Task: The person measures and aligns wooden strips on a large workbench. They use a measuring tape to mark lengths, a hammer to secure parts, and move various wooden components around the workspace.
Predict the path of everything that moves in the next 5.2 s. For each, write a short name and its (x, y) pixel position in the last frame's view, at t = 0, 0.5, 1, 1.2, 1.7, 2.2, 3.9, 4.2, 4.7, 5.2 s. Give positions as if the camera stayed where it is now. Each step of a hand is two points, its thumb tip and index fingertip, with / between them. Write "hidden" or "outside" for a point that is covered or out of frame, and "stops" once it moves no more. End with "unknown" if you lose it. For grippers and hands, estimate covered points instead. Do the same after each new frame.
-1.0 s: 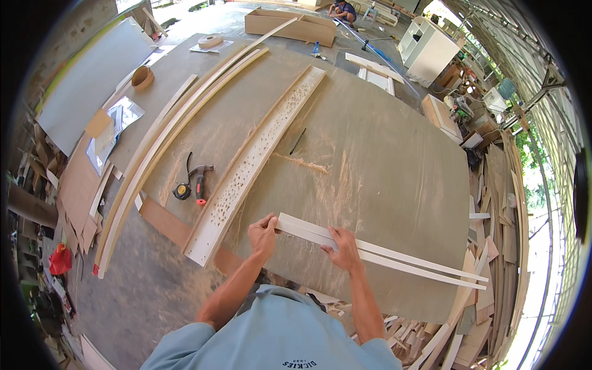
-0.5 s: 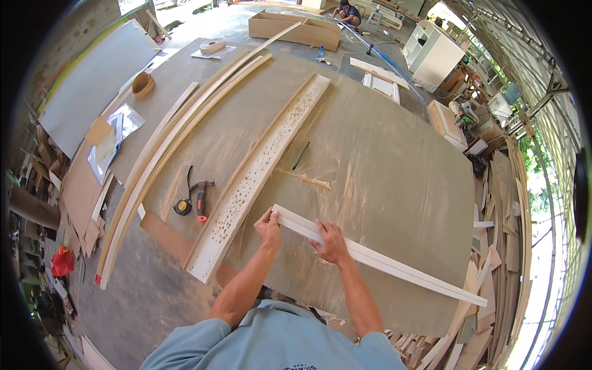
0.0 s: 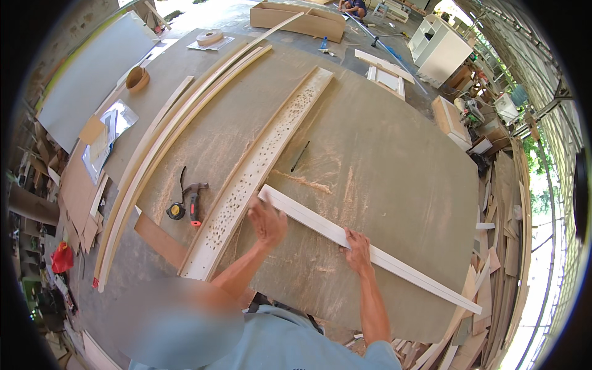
pair of long white wooden strips: (352, 241) (346, 238) (351, 230) (351, 228) (358, 228) (394, 221) stops
left hand: (279, 209)/(269, 192) (289, 215)/(292, 196) (292, 208)/(295, 190) (293, 204)/(297, 186) (291, 197)/(296, 179) (275, 190)/(276, 171) (434, 314)/(440, 300) (435, 317)/(442, 303) stops
right hand: (342, 250)/(345, 228) (348, 249)/(353, 228) (363, 243)/(366, 225) (364, 240)/(366, 224) (359, 235)/(367, 219) (353, 328)/(359, 326) (419, 318)/(415, 315) (436, 312)/(431, 314) (434, 327)/(434, 333) (439, 322)/(445, 330)

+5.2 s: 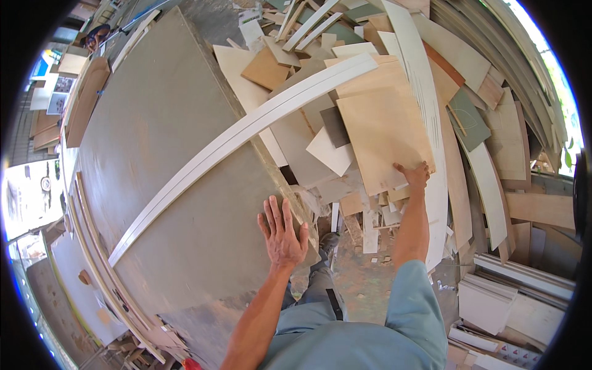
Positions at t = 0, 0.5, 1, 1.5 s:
short tan wooden stick: hidden hidden (298, 154) (337, 206)
right hand: (395, 164)/(426, 161) (329, 186)/(336, 184) (301, 180)/(310, 173) (355, 254)/(359, 241)

